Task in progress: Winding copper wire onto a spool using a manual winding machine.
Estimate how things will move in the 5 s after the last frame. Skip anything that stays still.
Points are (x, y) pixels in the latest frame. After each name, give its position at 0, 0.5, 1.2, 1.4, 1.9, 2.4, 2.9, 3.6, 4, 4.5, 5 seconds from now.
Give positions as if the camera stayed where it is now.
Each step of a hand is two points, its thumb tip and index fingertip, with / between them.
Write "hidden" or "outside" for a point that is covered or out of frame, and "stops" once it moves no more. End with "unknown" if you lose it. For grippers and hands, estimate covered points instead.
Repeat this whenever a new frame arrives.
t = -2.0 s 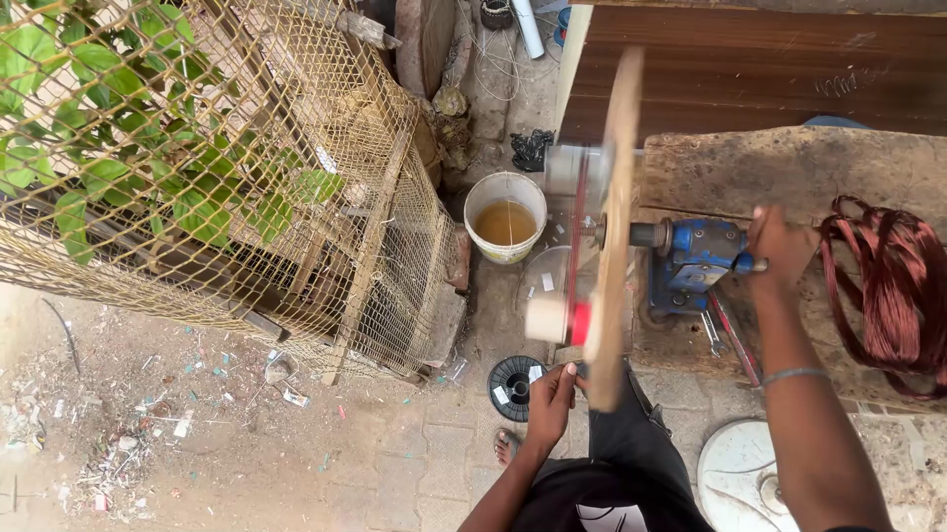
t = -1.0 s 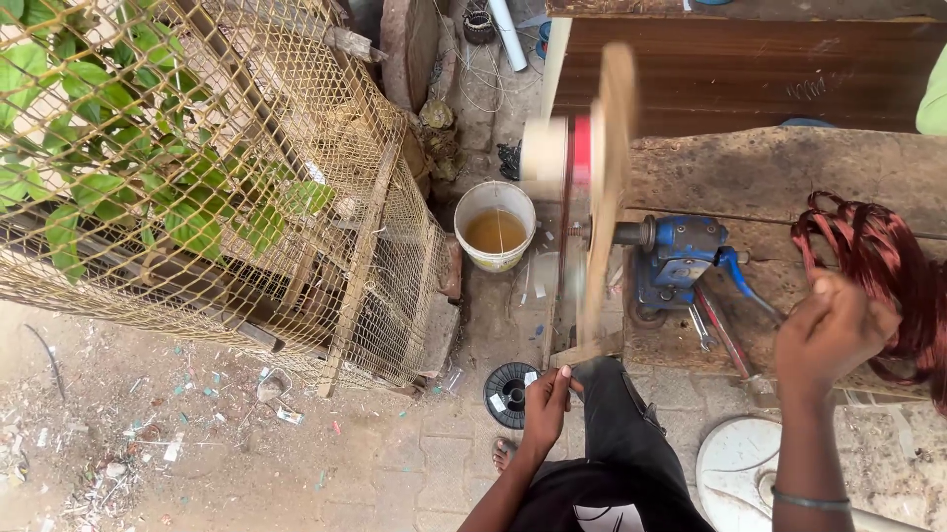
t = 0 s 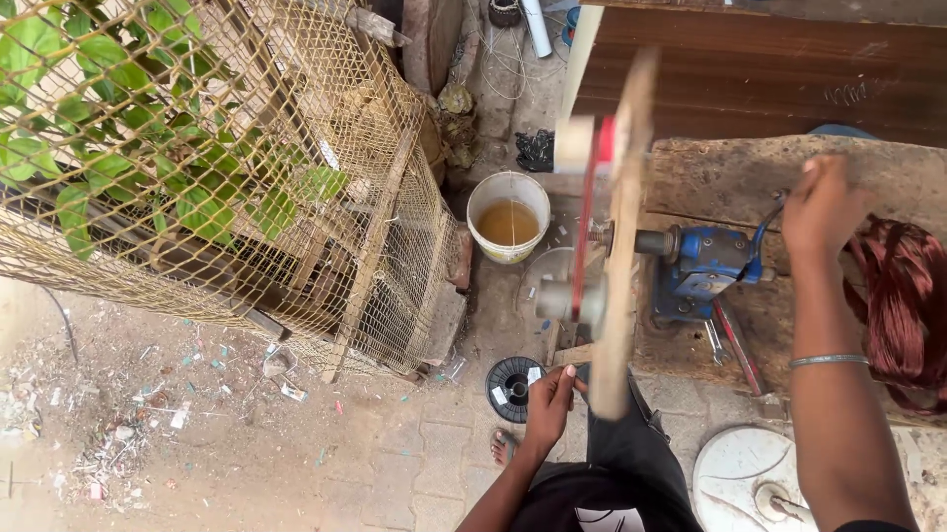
wooden winding arm with spools of copper wire: (617, 236) (621, 255) (618, 225) (615, 245) (635, 228) (622, 235) (614, 270) (615, 222) (616, 272) (622, 223) (632, 261)
blue crank handle with black grip: (771, 217) (754, 273) (770, 331) (792, 322) (798, 240) (766, 225) (755, 283) (783, 323) (805, 266) (774, 216) (761, 277)
right hand: (823, 170)/(813, 173) (749, 271)/(756, 248) (814, 327)/(808, 327) (861, 295)/(851, 286) (891, 186)/(874, 186) (810, 179)/(800, 188) (744, 286)/(766, 273) (845, 331)/(834, 316) (916, 205)/(899, 200) (822, 174)/(814, 180) (755, 267)/(763, 264)

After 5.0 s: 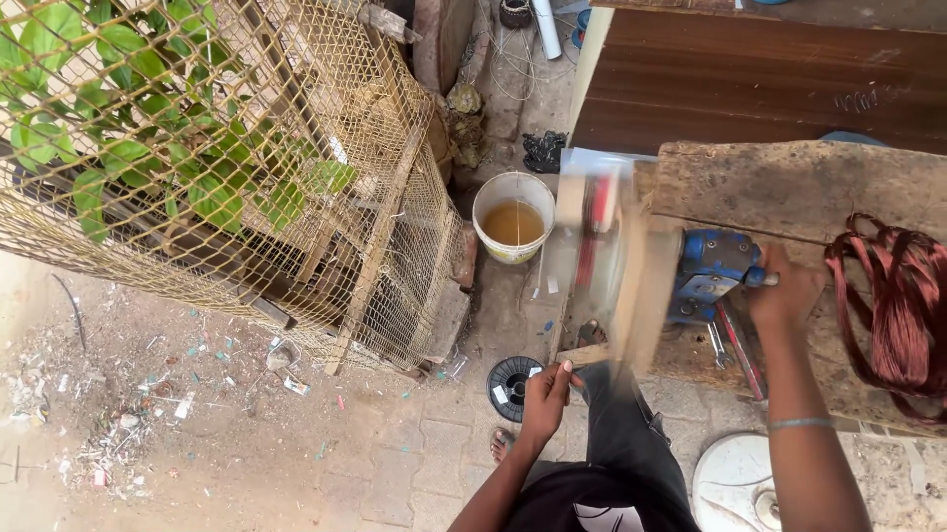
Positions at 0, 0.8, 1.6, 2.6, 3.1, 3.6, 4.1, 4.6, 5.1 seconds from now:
wooden winding arm with spools of copper wire: (633, 259) (614, 230) (614, 243) (623, 212) (606, 257) (614, 237) (627, 216) (610, 247) (610, 236)
blue crank handle with black grip: (761, 276) (780, 319) (783, 213) (742, 321) (795, 296) (790, 221) (752, 266) (741, 302) (780, 320)
left hand: (567, 361)/(577, 387) (566, 367)/(576, 392) (568, 370)/(578, 393) (568, 371)/(579, 396) (568, 375)/(577, 400) stops
right hand: (755, 266)/(763, 263) (848, 316)/(835, 316) (835, 171)/(821, 177) (768, 326)/(769, 332) (884, 274)/(866, 263) (859, 171)/(846, 173) (774, 214)/(775, 225) (760, 307)/(762, 317) (856, 301)/(840, 299)

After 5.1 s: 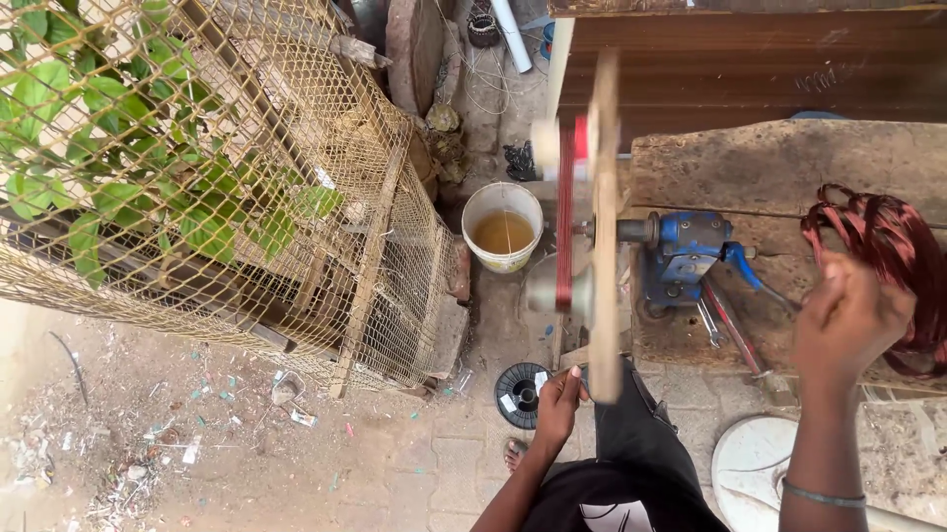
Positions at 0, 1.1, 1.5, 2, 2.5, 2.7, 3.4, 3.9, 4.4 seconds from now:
wooden winding arm with spools of copper wire: (598, 228) (607, 228) (602, 231) (604, 218) (603, 217) (600, 226) (621, 239) (611, 222) (611, 207)
blue crank handle with black grip: (769, 291) (742, 233) (740, 259) (739, 283) (754, 301) (769, 291) (778, 219) (753, 211) (748, 253)
left hand: (574, 369)/(582, 399) (566, 380)/(570, 413) (565, 385)/(562, 416) (570, 359)/(573, 391) stops
right hand: (839, 264)/(824, 264) (761, 189)/(757, 193) (746, 234)/(749, 241) (763, 283)/(767, 296) (814, 301)/(803, 296) (842, 265)/(831, 259) (875, 134)/(854, 139) (803, 138)/(796, 144) (751, 204)/(761, 215)

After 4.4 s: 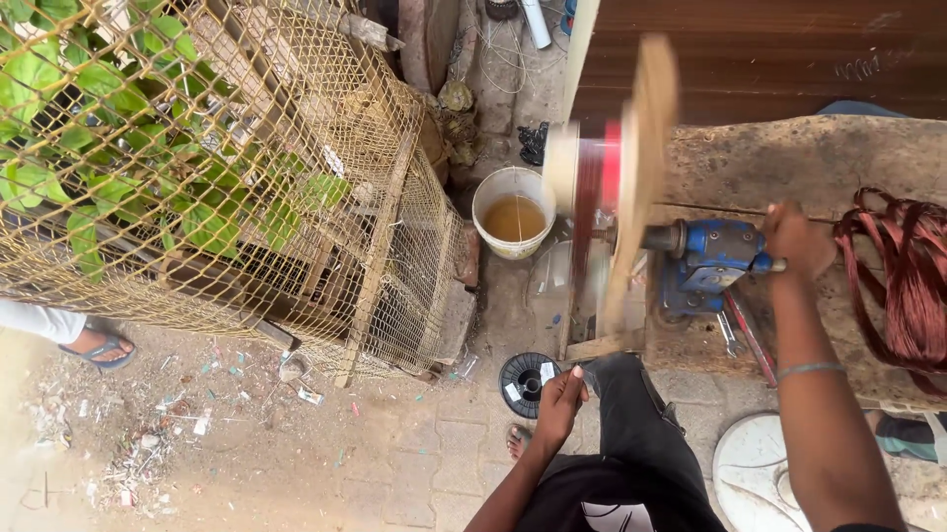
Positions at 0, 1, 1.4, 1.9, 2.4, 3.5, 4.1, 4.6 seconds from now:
wooden winding arm with spools of copper wire: (624, 204) (624, 252) (615, 219) (620, 250) (623, 214) (611, 240) (623, 214) (622, 190)
blue crank handle with black grip: (767, 257) (790, 302) (802, 237) (773, 208) (759, 262) (799, 247) (762, 218) (752, 264)
right hand: (773, 206)/(782, 219) (868, 278)/(850, 275) (905, 150)/(889, 154) (822, 142)/(813, 148) (761, 252)/(763, 247) (908, 174)/(891, 171) (791, 177)/(780, 187) (757, 266)/(760, 281)

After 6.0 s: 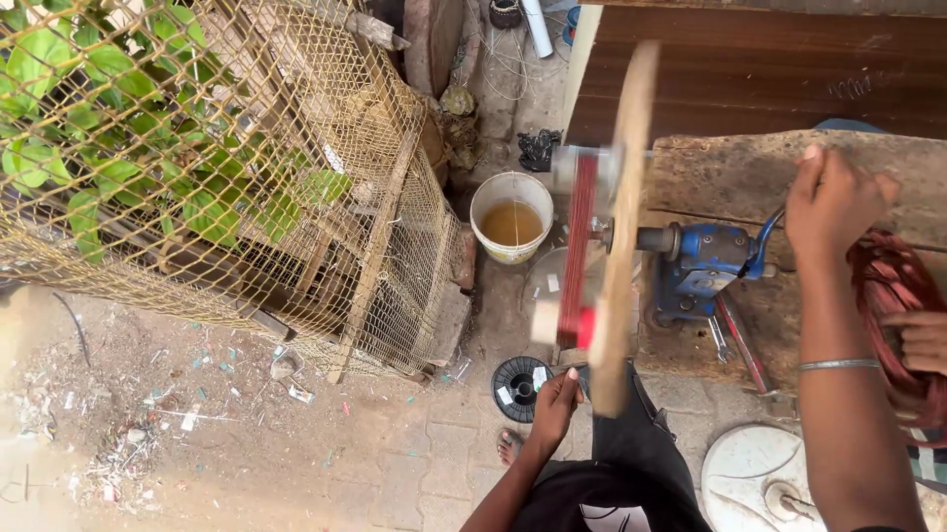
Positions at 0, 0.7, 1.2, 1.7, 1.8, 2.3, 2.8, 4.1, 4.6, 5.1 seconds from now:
wooden winding arm with spools of copper wire: (616, 233) (615, 206) (602, 223) (609, 228) (609, 217) (609, 237) (618, 195) (616, 205) hidden hidden
blue crank handle with black grip: (772, 223) (746, 271) (745, 301) (786, 279) (791, 263) (768, 216) (753, 256) (791, 271) stops
left hand: (572, 372)/(576, 402) (573, 372)/(575, 403) (563, 372)/(567, 403) (568, 381)/(572, 412) (569, 380)/(572, 411) (562, 385)/(570, 420) (572, 364)/(570, 402) (574, 248)/(578, 231) (547, 215)/(550, 188) (533, 225)/(546, 204)
right hand: (822, 166)/(802, 178) (757, 250)/(761, 264) (785, 309)/(781, 317) (888, 237)/(855, 249) (899, 218)/(858, 227) (821, 166)/(803, 177) (760, 221)/(762, 249) (554, 293)/(549, 273) (581, 216)/(587, 188) (564, 215)/(581, 206)

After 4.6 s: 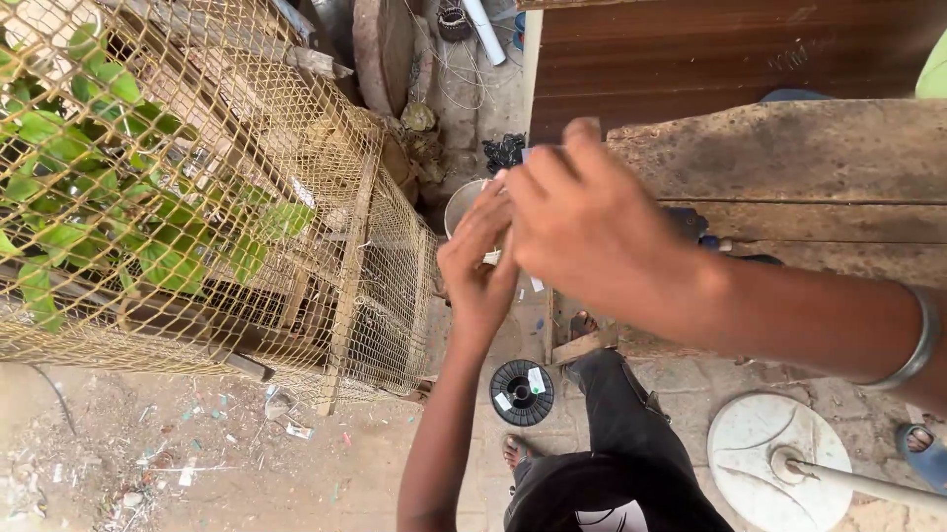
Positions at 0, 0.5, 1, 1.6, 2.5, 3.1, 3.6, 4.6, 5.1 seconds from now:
wooden winding arm with spools of copper wire: hidden hidden hidden (594, 167) (595, 217) (597, 253) stops
left hand: (521, 225)/(520, 200) (508, 237)/(518, 215) (510, 237)/(513, 214) (521, 237)/(525, 205) (517, 242)/(514, 220) (540, 297)/(544, 293) (582, 323)/(560, 339) (526, 295)/(541, 305) (534, 291)/(543, 306)
right hand: (551, 225)/(553, 198) (536, 224)/(551, 215) (543, 230)/(548, 228) (557, 266)/(565, 263) (526, 228)/(524, 224) (706, 456)/(710, 446) (721, 518)/outside (631, 255)/(637, 245) (625, 264)/(618, 256)

